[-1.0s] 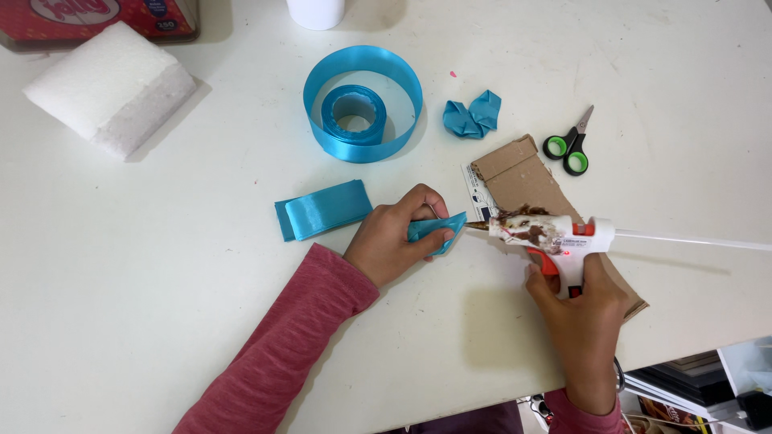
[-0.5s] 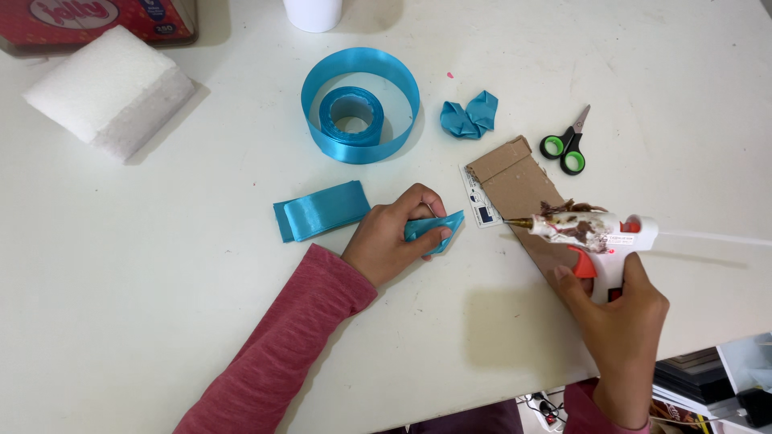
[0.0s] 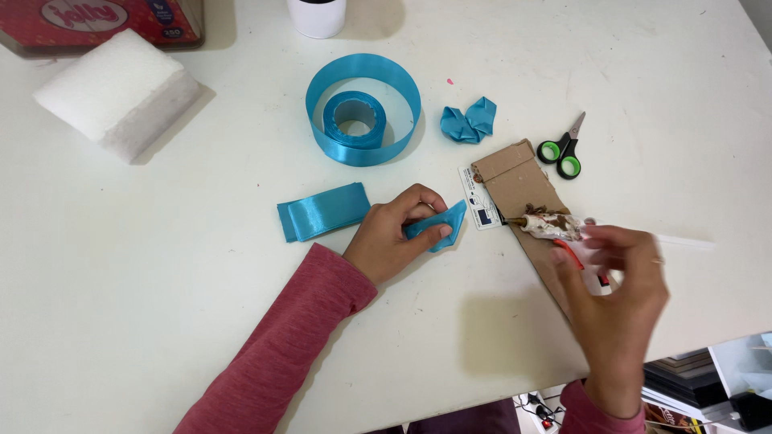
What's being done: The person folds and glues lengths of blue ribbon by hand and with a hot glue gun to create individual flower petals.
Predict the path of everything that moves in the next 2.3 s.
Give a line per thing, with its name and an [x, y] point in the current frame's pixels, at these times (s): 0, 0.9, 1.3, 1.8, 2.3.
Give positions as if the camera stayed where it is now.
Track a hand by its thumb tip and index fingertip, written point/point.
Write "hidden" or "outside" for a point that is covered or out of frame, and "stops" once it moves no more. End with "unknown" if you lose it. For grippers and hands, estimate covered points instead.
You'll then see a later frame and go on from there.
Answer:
folded blue ribbon petal: [443, 225] [442, 233] [434, 239] stops
left hand: [449, 231]/[441, 213] [447, 232]/[445, 213] [432, 212]/[450, 204] [432, 208]/[457, 197] [438, 228]/[453, 200]
right hand: [548, 253]/[587, 239] [458, 221]/[464, 212] [456, 229]/[453, 220] stops

